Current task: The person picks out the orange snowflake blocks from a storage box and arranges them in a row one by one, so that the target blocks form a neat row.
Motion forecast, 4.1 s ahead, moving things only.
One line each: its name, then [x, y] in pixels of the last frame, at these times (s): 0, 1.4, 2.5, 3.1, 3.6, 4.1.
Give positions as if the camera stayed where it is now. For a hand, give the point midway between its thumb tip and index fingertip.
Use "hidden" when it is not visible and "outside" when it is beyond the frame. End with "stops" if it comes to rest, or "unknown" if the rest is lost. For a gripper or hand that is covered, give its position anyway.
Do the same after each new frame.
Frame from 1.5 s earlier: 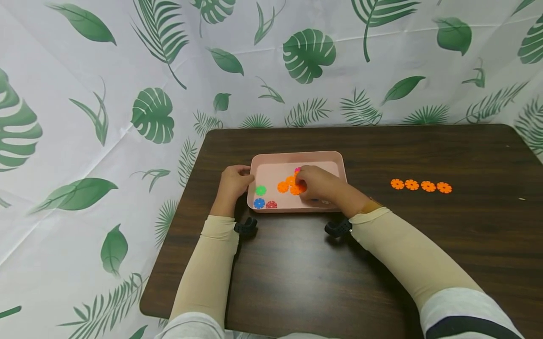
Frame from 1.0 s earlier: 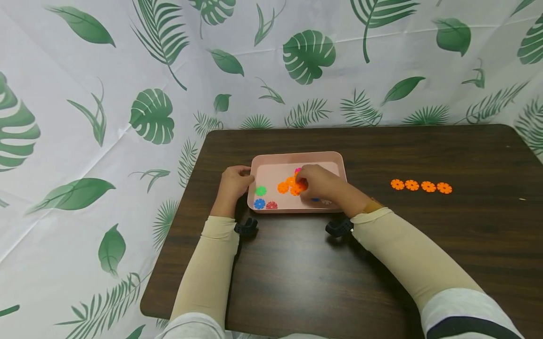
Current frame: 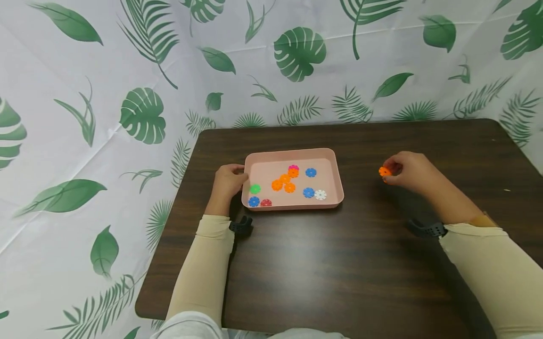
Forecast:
orange snowflake block: [384, 171] [392, 190] stops
right hand: [386, 175] [405, 173] [316, 153] [292, 170] unknown

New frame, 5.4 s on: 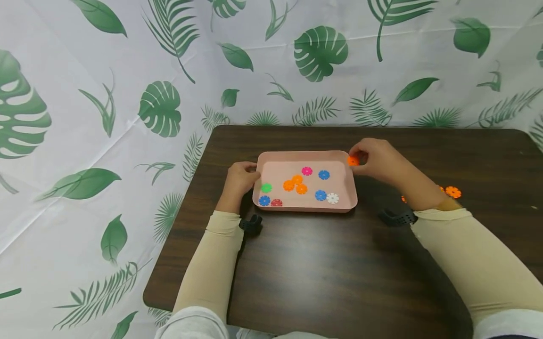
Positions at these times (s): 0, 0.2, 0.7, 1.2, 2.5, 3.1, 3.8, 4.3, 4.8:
orange snowflake block: [352, 161] [391, 163] [431, 196] [426, 200] stops
right hand: [354, 164] [391, 166] [431, 197] [426, 202] [388, 171] [317, 169] [292, 187] [293, 186] [295, 182]

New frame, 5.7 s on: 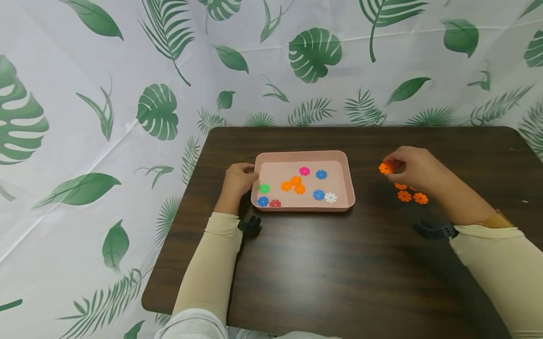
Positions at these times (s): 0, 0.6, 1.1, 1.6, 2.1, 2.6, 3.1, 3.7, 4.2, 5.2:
orange snowflake block: [385, 169] [440, 196] [439, 199] stops
orange snowflake block: [296, 181] [296, 181] [296, 181] [296, 181] [296, 181] [296, 181] [296, 180] [296, 181] [295, 181] [325, 164]
right hand: [388, 172] [443, 197] [443, 200] [431, 186] [373, 170] [319, 174] [298, 182] [299, 183] [299, 185] [328, 167]

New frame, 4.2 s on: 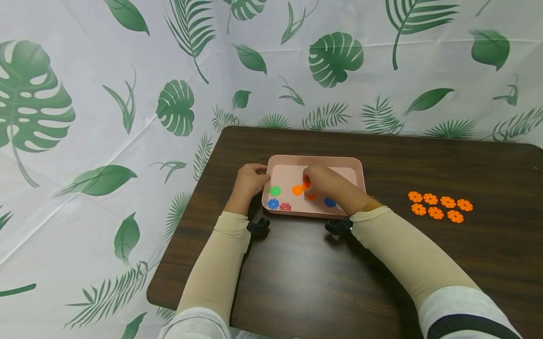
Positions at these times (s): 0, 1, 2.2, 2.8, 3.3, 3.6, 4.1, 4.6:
orange snowflake block: [306, 186] [339, 171] [476, 218] stops
right hand: [310, 189] [341, 174] [481, 220] [481, 221] [463, 199] [429, 175] [357, 169] [315, 188]

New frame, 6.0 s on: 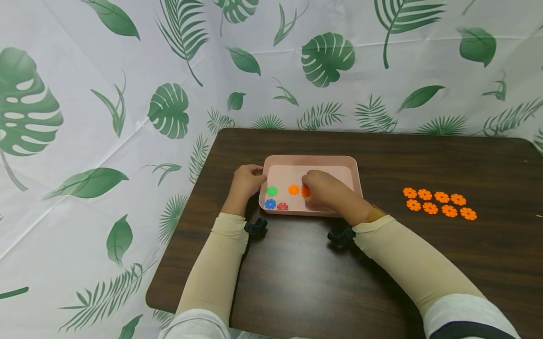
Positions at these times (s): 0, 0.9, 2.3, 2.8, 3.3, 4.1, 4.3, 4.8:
orange snowflake block: [306, 191] [359, 167] hidden hidden [476, 199] stops
right hand: [311, 195] [361, 170] unknown

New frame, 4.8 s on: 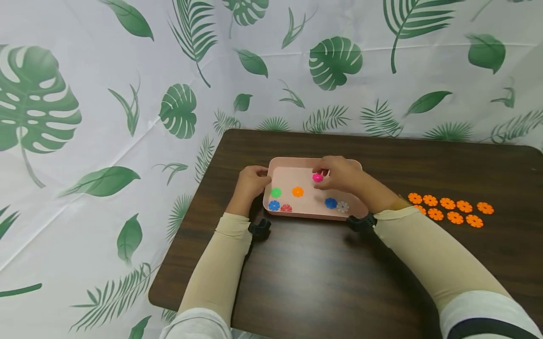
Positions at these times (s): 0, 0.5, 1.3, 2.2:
right hand: [317, 181] [301, 194] [304, 195] unknown

